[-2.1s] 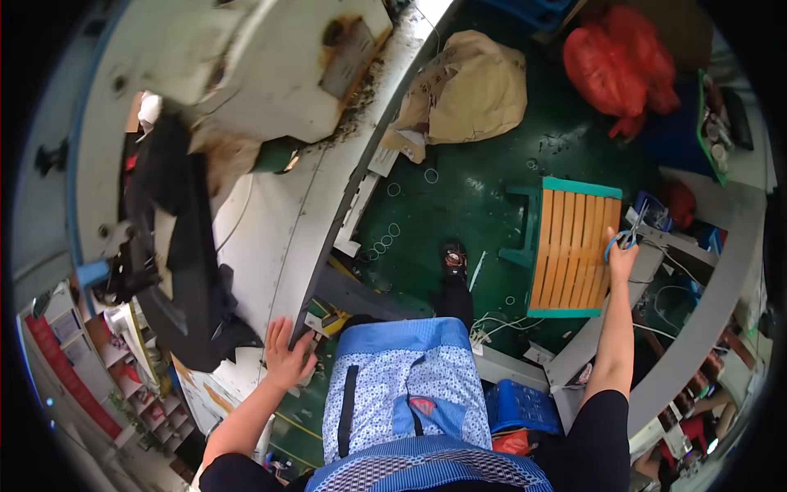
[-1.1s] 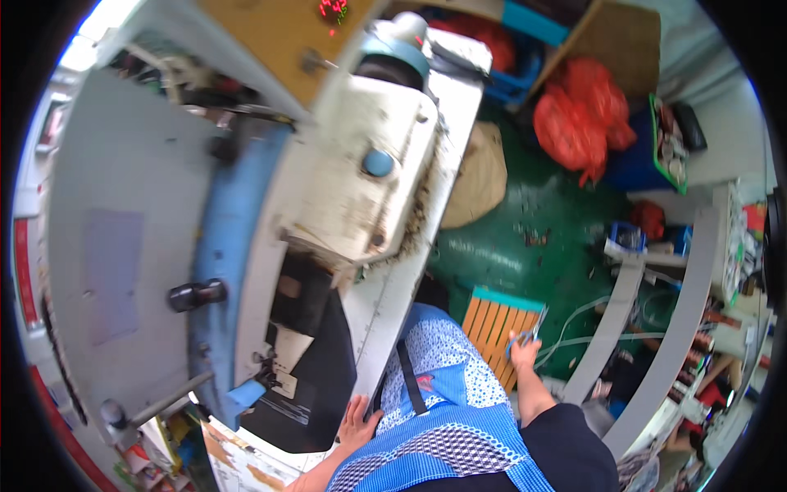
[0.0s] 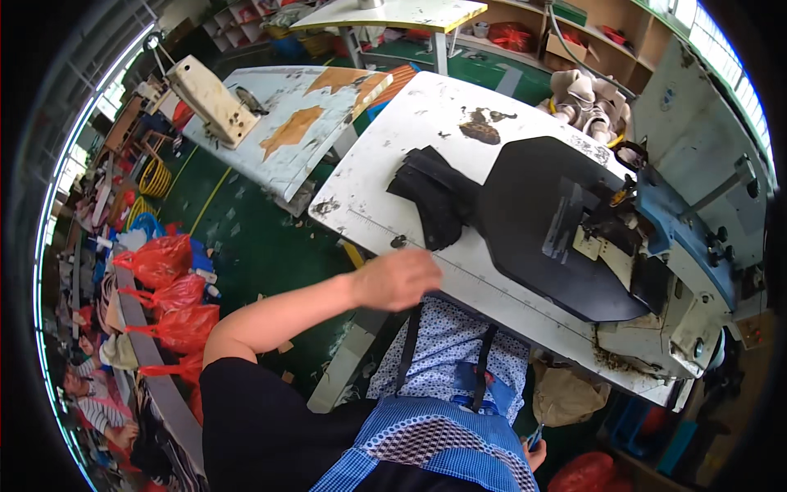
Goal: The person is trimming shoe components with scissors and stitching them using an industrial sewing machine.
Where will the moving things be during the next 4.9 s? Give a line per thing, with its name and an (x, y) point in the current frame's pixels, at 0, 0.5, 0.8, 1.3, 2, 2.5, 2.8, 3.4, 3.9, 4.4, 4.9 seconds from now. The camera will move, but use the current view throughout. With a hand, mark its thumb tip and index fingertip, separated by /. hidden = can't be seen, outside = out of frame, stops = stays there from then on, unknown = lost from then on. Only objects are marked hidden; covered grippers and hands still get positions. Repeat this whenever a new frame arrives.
blue-handled scissors: (536, 437) (554, 438) (545, 414) (515, 373) (516, 357) (498, 370) (497, 371) (478, 391) (476, 392) (471, 386) (470, 389)
bunch of black shoe strips: (433, 176) (433, 176) (431, 175) (388, 193) (439, 370) (448, 373) (447, 374) (445, 367) stops
left hand: (418, 294)/(434, 282) (462, 196)/(478, 181) (460, 179)/(465, 170) (414, 174)/(429, 159) (466, 379)/(465, 368) (474, 372)/(467, 375) (471, 372)/(474, 368) (456, 355)/(467, 348) (453, 360)/(469, 345) stops
right hand: (524, 441)/(528, 441) (537, 439)/(546, 443) (525, 420)/(538, 420) (494, 384)/(509, 382) (500, 370)/(513, 367) (492, 387)/(510, 378) (490, 388)/(509, 385) (459, 407)/(479, 403) (462, 411)/(484, 405) (455, 405)/(478, 395) (451, 406)/(473, 409)

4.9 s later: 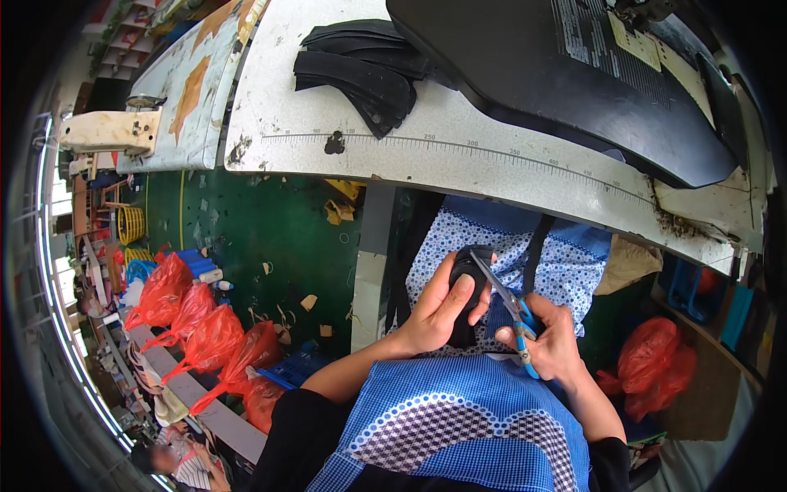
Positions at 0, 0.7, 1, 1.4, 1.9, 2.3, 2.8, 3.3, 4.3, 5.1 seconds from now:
blue-handled scissors: (512, 304) (515, 303) (515, 296) (511, 300) (527, 312) (515, 303) (533, 305) (518, 300) (511, 302) (521, 299)
right hand: (493, 337)/(524, 329) (499, 336)/(531, 322) (504, 322)/(540, 308) (493, 332)/(532, 320) (504, 341)/(530, 331) (495, 334)/(526, 322) (513, 331)/(529, 333) (500, 331)/(521, 327) (497, 332)/(530, 328) (502, 328)/(533, 317)

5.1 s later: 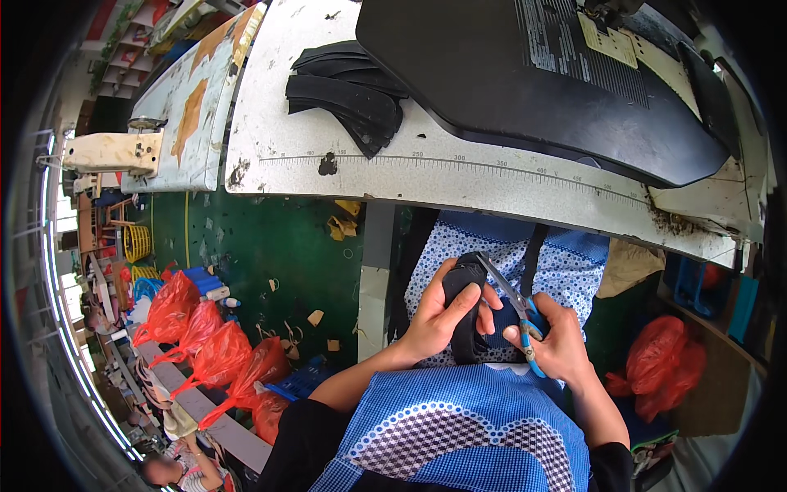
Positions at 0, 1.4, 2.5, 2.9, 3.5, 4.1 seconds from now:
blue-handled scissors: (518, 307) (553, 309) (595, 143) hidden hidden hidden
bunch of black shoe strips: (464, 306) (461, 294) (434, 242) (522, 133) (522, 136) (562, 176)
left hand: (473, 286)/(481, 270) (474, 270)/(483, 263) (499, 226)/(505, 206) (474, 127)/(463, 93) (476, 214)/(476, 196) (499, 306)/(518, 292)
right hand: (500, 337)/(532, 325) (533, 330)/(554, 334) (580, 121)/(593, 103) (556, 152)/(556, 161) (577, 164)/(582, 155) (618, 287)/(665, 228)

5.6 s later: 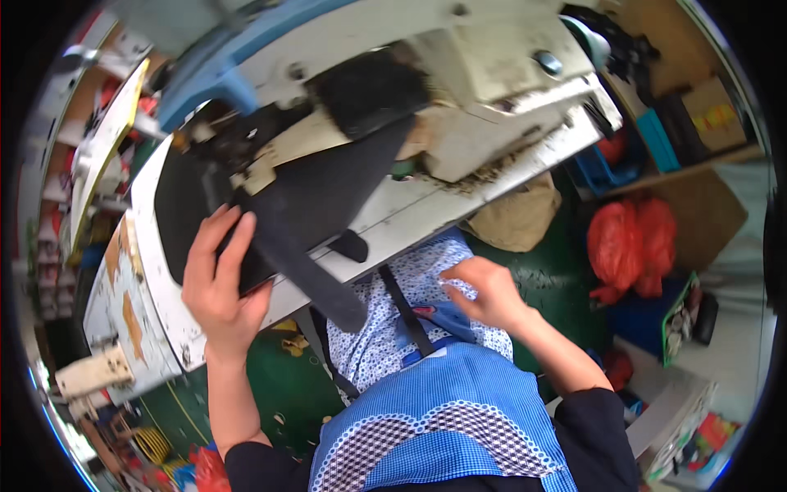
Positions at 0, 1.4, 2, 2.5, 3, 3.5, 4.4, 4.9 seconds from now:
single black shoe strip: (289, 261) (270, 235) (298, 223) (298, 223) (298, 223) (311, 214) (304, 230) (309, 226)
thin pale string: hidden (547, 218) (575, 208) (503, 261) (455, 312) (356, 164) hidden hidden
left hand: (253, 266)/(250, 216) (250, 266)/(229, 195) (548, 281)/(544, 212) (504, 302)/(501, 309) (456, 327)/(436, 347) (305, 261)/(279, 207) (269, 241)/(269, 210) (276, 238)/(275, 207)
right hand: (450, 290)/(447, 280) (554, 239)/(558, 252) (634, 193)/(636, 256) (587, 259)/(589, 238) (479, 322)/(469, 307) (365, 175)/(397, 179) (292, 147)/(330, 141) (294, 139)/(335, 133)

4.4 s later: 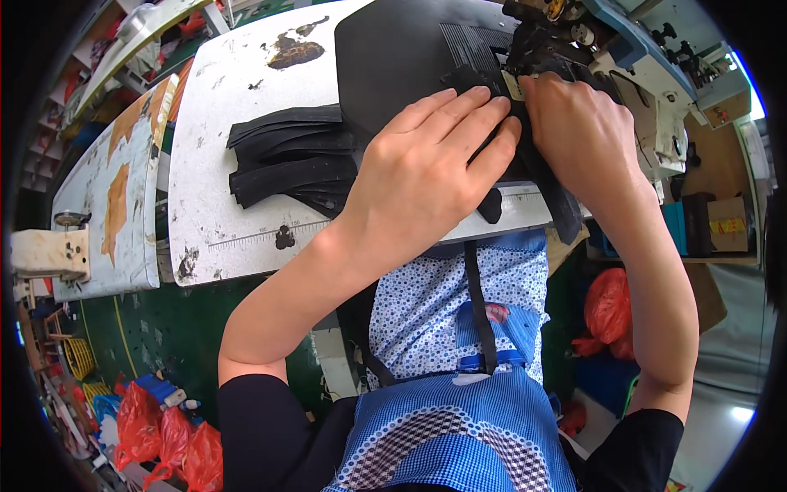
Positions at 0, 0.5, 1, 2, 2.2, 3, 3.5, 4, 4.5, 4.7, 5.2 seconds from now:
single black shoe strip: (537, 160) (544, 159) (544, 155) (484, 175) (499, 192) (543, 153) (529, 156) (520, 156) (511, 138) (507, 130) (506, 113)
left hand: (474, 152)/(512, 121) (483, 152)/(522, 123) (477, 151)/(519, 122) (447, 227)/(473, 141) (479, 272)/(477, 153) (519, 153)/(496, 99) (509, 138)/(503, 92) (500, 138)/(499, 91) (497, 140)/(490, 84) (494, 141)/(489, 88) (492, 142)/(488, 91)
right hand: (528, 88)/(548, 106) (541, 84)/(558, 103) (545, 89)/(557, 107) (516, 193)/(535, 185) (540, 217)/(553, 183) (553, 174)/(547, 139) (539, 202)/(532, 149) (536, 204)/(524, 148) (526, 212)/(521, 155) (507, 227)/(521, 159) (513, 227)/(523, 160)

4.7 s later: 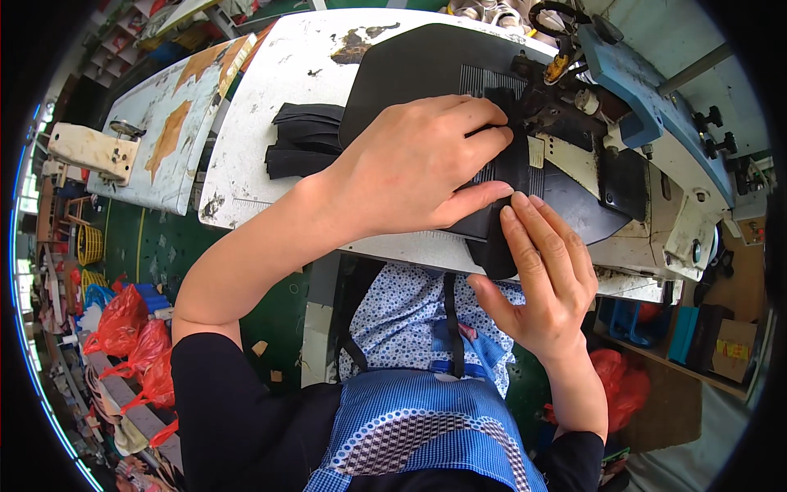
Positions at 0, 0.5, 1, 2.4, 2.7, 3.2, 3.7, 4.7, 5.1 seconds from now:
single black shoe strip: (505, 181) (508, 165) (511, 135) (498, 81) (496, 76) (487, 66) (461, 61) (449, 110) (430, 108)
left hand: (492, 188)/(502, 137) (488, 188)/(500, 139) (490, 170)/(496, 134) (477, 132)/(496, 125) (477, 127)/(493, 119) (476, 121)/(495, 115) (472, 122)/(496, 112) (474, 122)/(498, 115) (474, 112)/(494, 103)
right hand: (478, 268)/(509, 212) (476, 270)/(510, 213) (470, 263)/(505, 197) (431, 248)/(495, 165) (423, 246)/(492, 153) (422, 236)/(495, 150) (428, 230)/(499, 149) (436, 223)/(503, 147) (441, 221)/(503, 151)

